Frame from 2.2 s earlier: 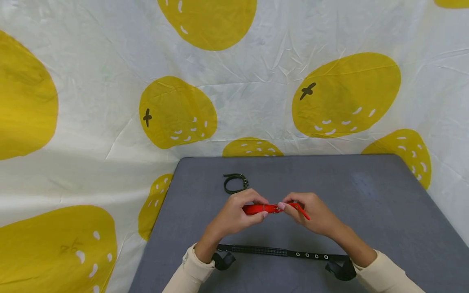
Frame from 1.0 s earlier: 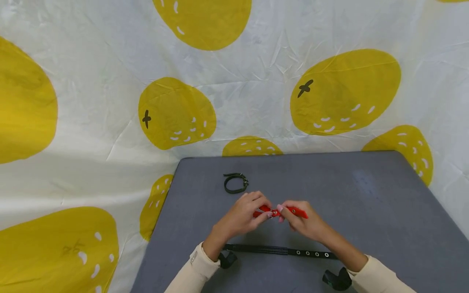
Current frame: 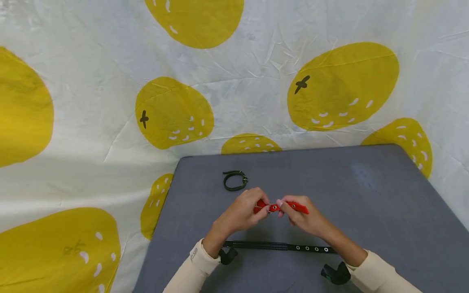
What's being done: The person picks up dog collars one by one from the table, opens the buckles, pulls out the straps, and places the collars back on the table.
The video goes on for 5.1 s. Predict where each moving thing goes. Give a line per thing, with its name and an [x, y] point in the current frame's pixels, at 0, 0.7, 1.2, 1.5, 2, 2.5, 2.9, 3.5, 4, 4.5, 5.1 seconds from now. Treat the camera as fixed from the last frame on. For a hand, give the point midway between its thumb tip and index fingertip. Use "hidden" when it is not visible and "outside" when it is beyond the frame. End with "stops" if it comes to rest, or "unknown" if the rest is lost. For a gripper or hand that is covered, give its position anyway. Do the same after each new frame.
red dog collar: [274, 208] [272, 211] [261, 203] [262, 203] [263, 205] [263, 207] [264, 209] [264, 210] [263, 208] stops

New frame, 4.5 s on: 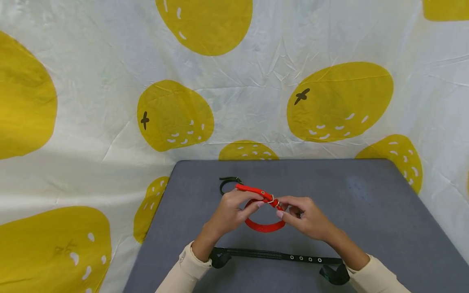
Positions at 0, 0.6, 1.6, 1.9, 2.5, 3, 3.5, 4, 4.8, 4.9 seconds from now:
red dog collar: [265, 212] [265, 209] [265, 210] [265, 210] [265, 210] [264, 214] [265, 216] [266, 216] [269, 219] [270, 220]

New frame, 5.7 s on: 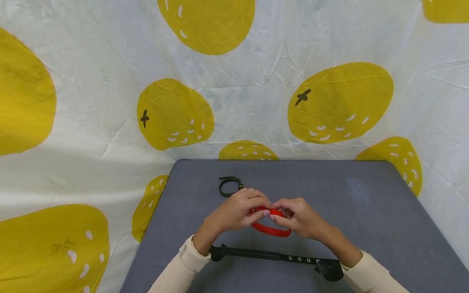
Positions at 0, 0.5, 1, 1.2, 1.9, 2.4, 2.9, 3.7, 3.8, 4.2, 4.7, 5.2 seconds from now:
red dog collar: [270, 223] [270, 223] [269, 224] [269, 224] [270, 223] [270, 221] [270, 224] [272, 218] [273, 217] [273, 225] [272, 216] [271, 213]
left hand: [275, 214] [273, 219] [272, 217] [271, 217] [272, 216] [268, 214] [268, 213] [264, 207] [263, 206] [257, 203] [249, 201] [240, 199]
right hand: [277, 218] [277, 219] [278, 218] [279, 218] [281, 217] [284, 217] [287, 216] [293, 210] [294, 209] [297, 207] [303, 205] [309, 200]

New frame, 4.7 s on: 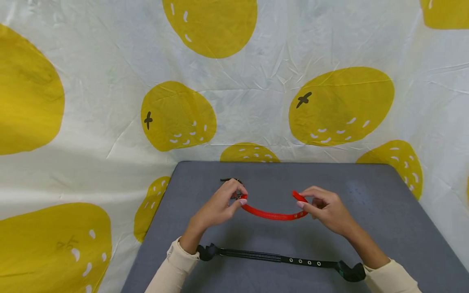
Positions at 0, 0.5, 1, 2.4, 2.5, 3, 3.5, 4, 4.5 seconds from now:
red dog collar: [274, 216] [272, 213] [266, 216] [265, 218] [265, 218] [266, 225] stops
left hand: [251, 201] [242, 199] [228, 198] [216, 209] [216, 210] [215, 217] [215, 217] stops
right hand: [304, 205] [310, 200] [314, 196] [321, 214] [323, 214] [328, 223] [328, 226] [329, 232] [330, 233]

